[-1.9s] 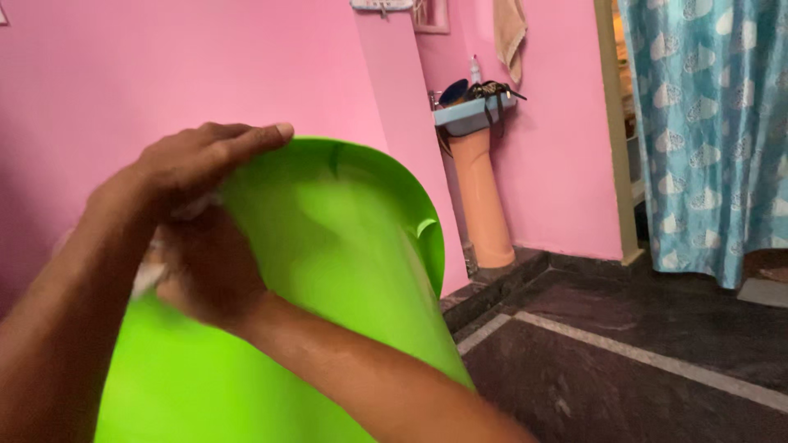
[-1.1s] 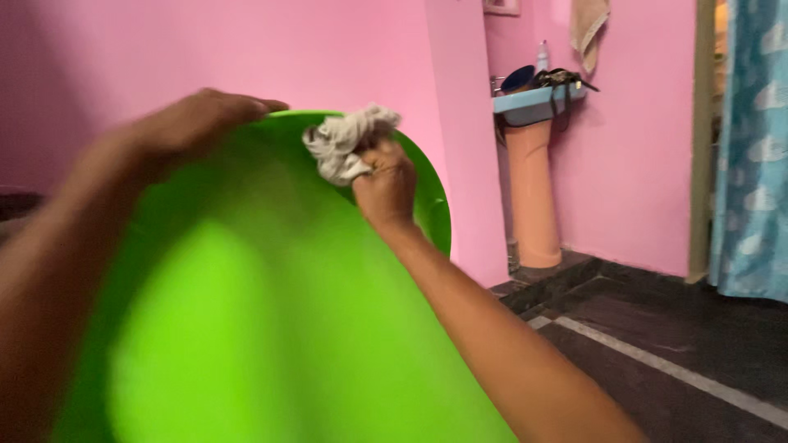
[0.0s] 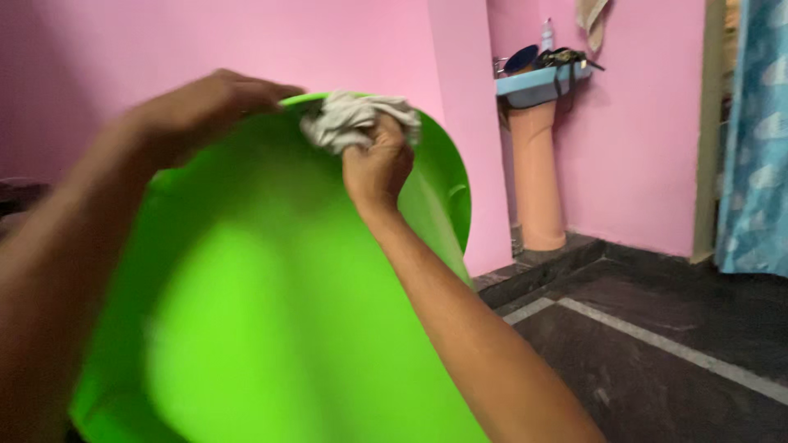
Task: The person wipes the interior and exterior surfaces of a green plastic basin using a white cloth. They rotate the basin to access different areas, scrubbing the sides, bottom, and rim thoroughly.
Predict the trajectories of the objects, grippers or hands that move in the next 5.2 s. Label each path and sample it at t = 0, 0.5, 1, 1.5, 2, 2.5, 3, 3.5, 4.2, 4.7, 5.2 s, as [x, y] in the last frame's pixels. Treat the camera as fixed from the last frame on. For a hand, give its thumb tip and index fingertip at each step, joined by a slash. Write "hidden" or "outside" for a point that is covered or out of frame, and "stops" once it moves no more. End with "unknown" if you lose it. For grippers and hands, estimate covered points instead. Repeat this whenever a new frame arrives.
green plastic basin: [283, 302] [274, 299] [307, 298] [316, 284] [364, 274] [374, 277] [385, 293] [361, 285] [374, 286] [367, 278] [363, 290]
white cloth: [357, 123] [332, 143] [308, 137] [363, 135] [347, 143] [382, 157] [392, 182] [299, 264] [358, 216] [323, 248] [339, 241]
left hand: [266, 111]/[299, 110] [218, 114]/[219, 142] [279, 115]/[278, 135] [241, 136]/[257, 131] [309, 121]/[329, 110] [351, 127]/[350, 117] [314, 260]/[301, 229] [273, 259]/[273, 248] [321, 209]/[310, 210] [287, 233]/[271, 243] [302, 225]/[289, 249]
right hand: [349, 133]/[348, 112] [329, 163]/[319, 142] [304, 165]/[295, 130] [368, 179]/[346, 137] [313, 177]/[320, 159] [364, 182]/[360, 167] [379, 213]/[365, 190] [291, 291]/[290, 276] [339, 245]/[341, 224] [312, 306]/[302, 285] [314, 291]/[332, 243]

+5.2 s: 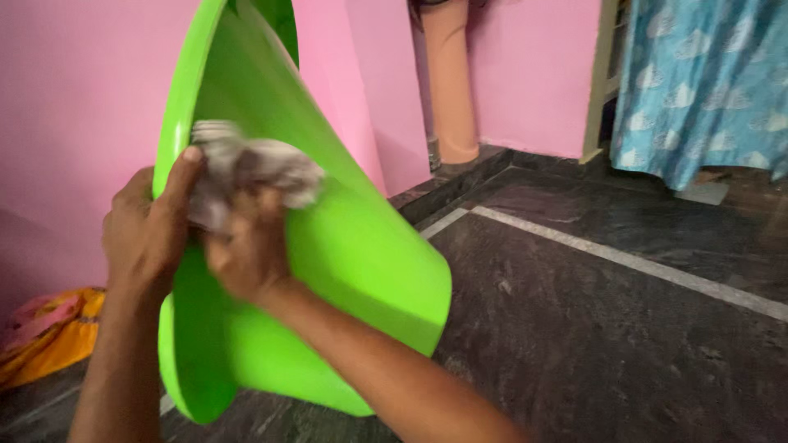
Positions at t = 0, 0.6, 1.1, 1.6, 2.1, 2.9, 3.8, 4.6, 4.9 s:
green plastic basin: [283, 228] [285, 248] [272, 279] [268, 271] [231, 270] [238, 269] [242, 296] [194, 285] [187, 287]
white cloth: [246, 172] [274, 234] [230, 183] [211, 195] [161, 186] [392, 265] [231, 254] [187, 268] [365, 256]
left hand: [188, 156]/[181, 188] [213, 170]/[180, 176] [189, 137]/[156, 157] [163, 179]/[152, 214] [146, 212]/[116, 215] [173, 237]/[140, 220] [148, 231]/[120, 202] [97, 246]/[68, 236] [91, 259]/[42, 228]
right hand: [225, 234]/[237, 176] [241, 277]/[243, 242] [210, 235]/[201, 189] [175, 261]/[177, 211] [169, 267]/[156, 229] [367, 278]/[370, 265] [227, 315]/[215, 284] [224, 314]/[185, 293] [343, 269]/[341, 270]

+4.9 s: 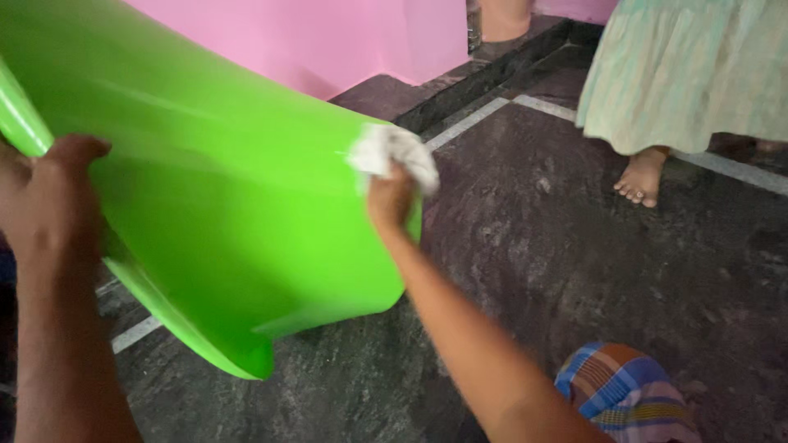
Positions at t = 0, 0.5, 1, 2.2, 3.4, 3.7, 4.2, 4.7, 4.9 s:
green plastic basin: [203, 185] [230, 213] [230, 204] [295, 167] [257, 209] [286, 208] [284, 204] [302, 201] [316, 198]
white cloth: [394, 156] [358, 142] [381, 149] [425, 167] [361, 173] [367, 157] [430, 171] [443, 176] [330, 146]
left hand: [93, 151]/[34, 115] [79, 141]/[9, 92] [94, 150]/[50, 109] [239, 173]/[193, 137] [173, 151]/[126, 98] [224, 111]/[172, 65] [225, 124]/[166, 66] [256, 164]/[215, 142] [269, 129]/[229, 115]
right hand: [371, 170]/[368, 172] [326, 154]/[328, 142] [357, 167]/[362, 154] [401, 175]/[402, 159] [360, 209]/[364, 177] [360, 200]/[356, 169] [413, 179]/[418, 173] [423, 180]/[434, 176] [317, 194]/[322, 162]

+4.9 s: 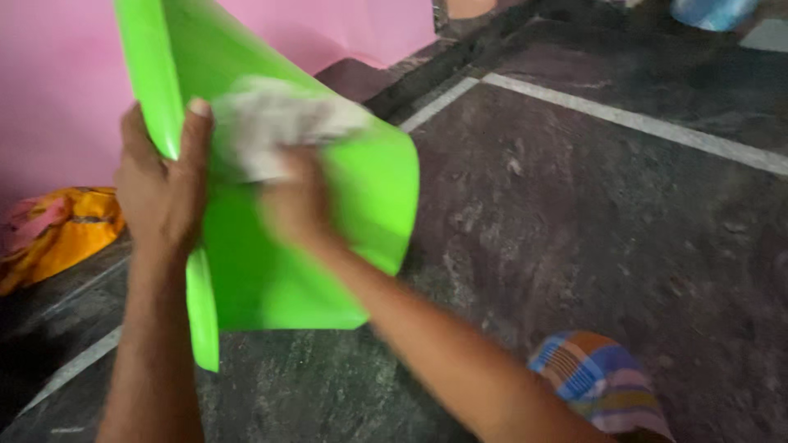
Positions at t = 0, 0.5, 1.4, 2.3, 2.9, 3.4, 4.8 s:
green plastic basin: [265, 185] [243, 179] [251, 175] [253, 176] [269, 177] [270, 171] [297, 198]
white cloth: [283, 127] [424, 182] [361, 179] [302, 177] [281, 139] [268, 200] [284, 195]
left hand: [198, 112]/[154, 99] [203, 122]/[140, 90] [219, 143]/[172, 115] [229, 145]/[172, 109] [224, 118]/[182, 111] [214, 128]/[191, 111] [261, 94]/[205, 62]
right hand: [274, 180]/[276, 145] [377, 182]/[386, 164] [351, 221]/[349, 198] [313, 227]/[291, 194] [288, 177]/[278, 145] [266, 226]/[276, 184] [286, 185]/[268, 173]

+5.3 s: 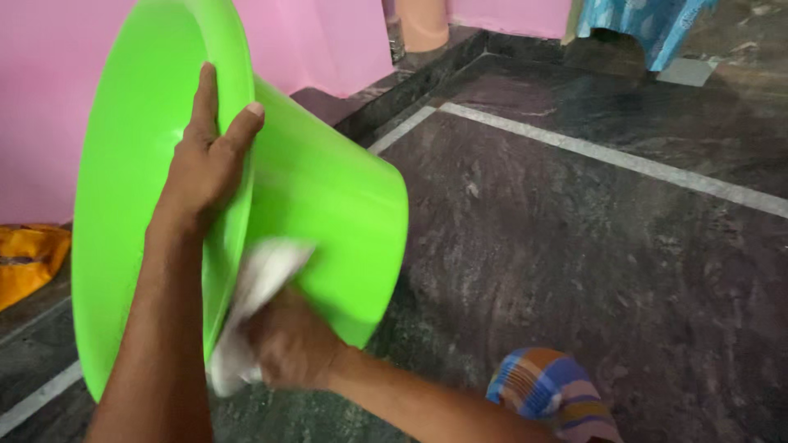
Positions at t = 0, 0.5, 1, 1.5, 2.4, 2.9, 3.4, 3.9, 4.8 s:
green plastic basin: [234, 209] [255, 199] [233, 193] [200, 196] [220, 184] [216, 197] [180, 200] [220, 226] [220, 226]
white cloth: [256, 308] [255, 231] [401, 172] [244, 122] [336, 164] [321, 233] [321, 233] [257, 279] [275, 225]
left hand: [259, 110]/[204, 62] [278, 123]/[237, 93] [288, 159]/[251, 121] [278, 240]/[234, 180] [324, 286]/[307, 244] [347, 320]/[328, 281] [351, 303]/[336, 277] [264, 269]/[215, 240] [293, 264]/[293, 250]
right hand: [254, 295]/[234, 263] [247, 296]/[233, 277] [390, 182]/[402, 156] [224, 146]/[219, 119] [312, 207]/[311, 179] [294, 237]/[313, 243] [300, 225]/[309, 227] [282, 243]/[256, 235] [246, 232]/[258, 230]

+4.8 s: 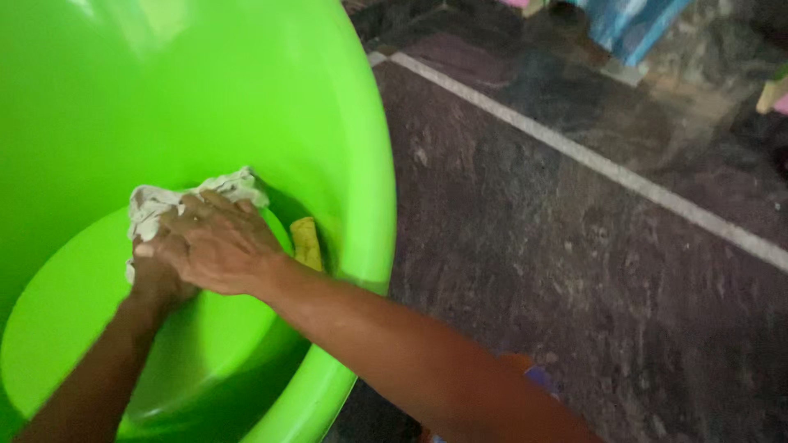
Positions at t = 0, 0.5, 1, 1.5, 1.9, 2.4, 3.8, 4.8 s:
white cloth: [185, 209] [196, 194] [35, 239] [9, 312] [152, 210] [183, 207] [64, 273] [150, 279]
left hand: [210, 261]/[209, 241] [243, 213]/[241, 190] [82, 240]/[60, 216] [131, 310]/[100, 278] [213, 242]/[192, 219] [237, 234]/[233, 217] [71, 323]/[59, 294] [92, 339]/[71, 315]
right hand: [139, 247]/[160, 230] [121, 295]/[141, 242] [194, 317]/[184, 250] [189, 294]/[191, 244] [185, 228]/[204, 226] [162, 180]/[196, 177] [162, 173]/[198, 186] [144, 353]/[111, 304]

